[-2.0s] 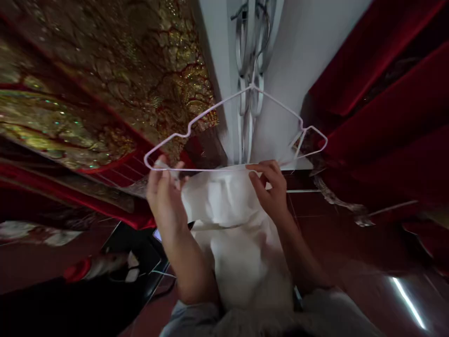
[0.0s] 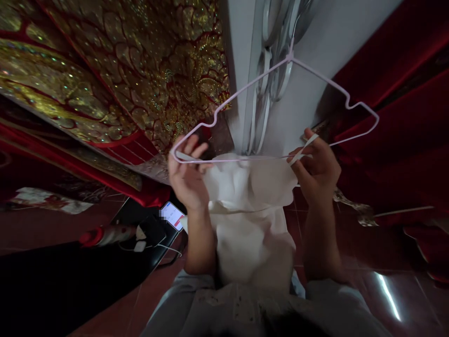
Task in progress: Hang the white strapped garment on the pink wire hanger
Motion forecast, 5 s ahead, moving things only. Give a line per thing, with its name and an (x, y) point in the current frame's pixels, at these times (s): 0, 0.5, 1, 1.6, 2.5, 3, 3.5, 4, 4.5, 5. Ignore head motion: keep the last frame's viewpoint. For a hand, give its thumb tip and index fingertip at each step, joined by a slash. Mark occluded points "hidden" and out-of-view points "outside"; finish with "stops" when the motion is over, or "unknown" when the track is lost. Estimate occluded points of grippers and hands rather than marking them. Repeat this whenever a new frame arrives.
pink wire hanger: (281, 114) (278, 114) (270, 111) (264, 113) (269, 111) (269, 111) (263, 112) (261, 111) (266, 109) (279, 111)
white strapped garment: (251, 220) (245, 219) (254, 219) (253, 221) (250, 218) (241, 217) (252, 219) (251, 218) (254, 217) (257, 220)
left hand: (184, 157)/(184, 142) (189, 126)/(197, 139) (179, 135)/(197, 153) (171, 129)/(189, 150) (204, 153)/(217, 162) (144, 134)/(131, 118) (192, 139)/(202, 157) (188, 134)/(198, 154) (193, 136)/(201, 156) (217, 148)/(218, 160)
right hand: (286, 158)/(301, 133) (278, 166)/(293, 140) unknown

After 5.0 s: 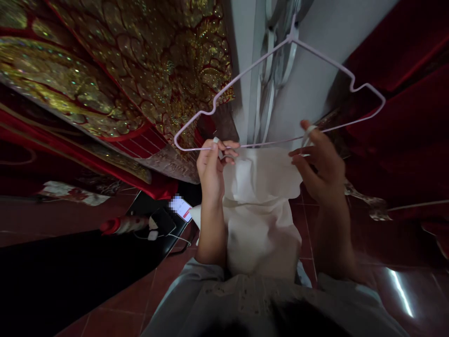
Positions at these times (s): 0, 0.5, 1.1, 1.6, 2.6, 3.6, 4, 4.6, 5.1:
pink wire hanger: (283, 97) (283, 95) (280, 95) (267, 99) (273, 101) (261, 99) (270, 96) (283, 98) (280, 97)
white strapped garment: (261, 211) (249, 207) (255, 207) (256, 212) (252, 207) (257, 209) (259, 209) (248, 208) (254, 211)
left hand: (219, 139)/(222, 152) (192, 132)/(180, 121) (198, 138)/(209, 144) (190, 132)/(199, 142) (157, 130)/(144, 108) (197, 137)/(205, 146) (207, 138)/(212, 147) (198, 137)/(181, 120) (179, 136)/(192, 147)
right hand: (291, 159)/(295, 132) (301, 145)/(289, 138) (273, 165)/(277, 153) (317, 130)/(344, 122) (273, 154)/(269, 156) (328, 132)/(328, 122) (339, 152)/(340, 142) (294, 148)/(295, 139) (300, 152)/(301, 128)

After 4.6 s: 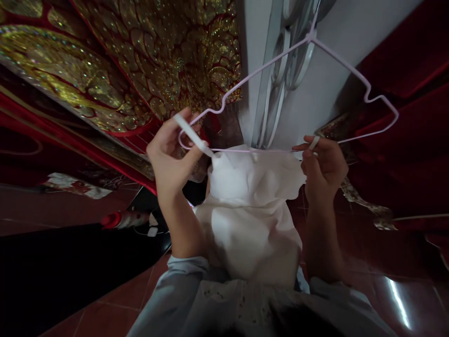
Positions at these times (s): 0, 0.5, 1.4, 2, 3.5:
left hand: (206, 137)/(190, 118) (187, 134)/(199, 146) (185, 128)/(196, 146) (217, 146)/(228, 153) (204, 145)/(208, 139)
right hand: (303, 152)/(304, 143) (309, 157)/(311, 133) (324, 162)/(349, 139) (285, 153)/(287, 150) (287, 164)/(296, 152)

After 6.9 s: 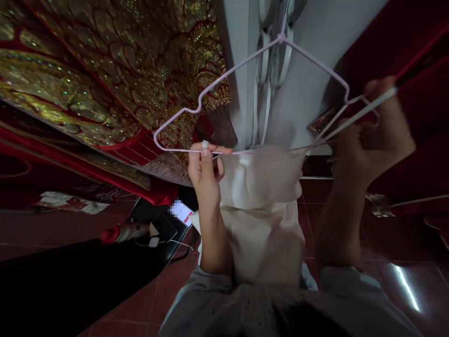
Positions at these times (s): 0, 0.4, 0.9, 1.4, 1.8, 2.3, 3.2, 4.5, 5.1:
pink wire hanger: (274, 99) (275, 98) (277, 98) (279, 99) (283, 100) (272, 98) (270, 101) (266, 99) (273, 98)
white strapped garment: (262, 213) (261, 212) (263, 213) (249, 213) (252, 213) (258, 211) (258, 214) (255, 211) (258, 209)
left hand: (207, 144)/(212, 152) (203, 144)/(210, 152) (214, 146)/(214, 147) (154, 147)/(148, 138) (203, 123)/(198, 125) (164, 136)/(191, 158) (171, 138)/(193, 154) (181, 144)/(195, 155) (186, 142)/(199, 156)

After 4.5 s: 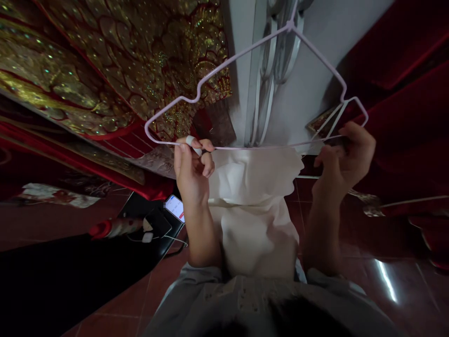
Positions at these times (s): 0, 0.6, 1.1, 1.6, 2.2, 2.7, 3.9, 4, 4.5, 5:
pink wire hanger: (271, 94) (277, 93) (272, 94) (285, 91) (286, 92) (281, 90) (275, 92) (275, 92) (283, 89) (274, 92)
left hand: (179, 138)/(194, 150) (185, 136)/(198, 152) (190, 150)/(191, 148) (195, 114)/(195, 124) (192, 111)/(200, 118) (162, 122)/(180, 139) (209, 145)/(218, 152) (218, 149)/(225, 158) (177, 136)/(182, 137) (173, 135)/(181, 141)
right hand: (319, 149)/(331, 132) (365, 130)/(420, 100) (281, 154)/(284, 147) (285, 155)/(292, 146) (284, 155)/(293, 145) (350, 134)/(368, 122) (264, 162)/(261, 144) (265, 161)/(262, 145) (275, 163)/(272, 145) (317, 135)/(312, 130)

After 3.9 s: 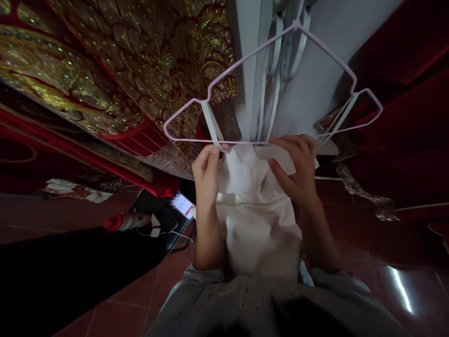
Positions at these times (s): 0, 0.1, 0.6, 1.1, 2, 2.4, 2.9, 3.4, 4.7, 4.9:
pink wire hanger: (282, 90) (281, 90) (289, 87) (281, 90) (284, 91) (288, 91) (299, 94) (306, 92) (282, 88) (267, 92)
left hand: (214, 144)/(223, 151) (223, 148)/(229, 157) (184, 135)/(188, 136) (179, 134)/(187, 140) (186, 134)/(200, 147) (192, 132)/(206, 148) (159, 140)/(152, 133) (213, 138)/(200, 119) (177, 101)/(190, 117) (176, 116)/(188, 132)
right hand: (270, 161)/(267, 143) (270, 161)/(267, 144) (280, 162)/(277, 144) (325, 134)/(320, 128) (348, 150)/(427, 118) (324, 155)/(360, 127) (301, 165)/(315, 134) (304, 164)/(320, 129) (283, 162)/(304, 127) unknown

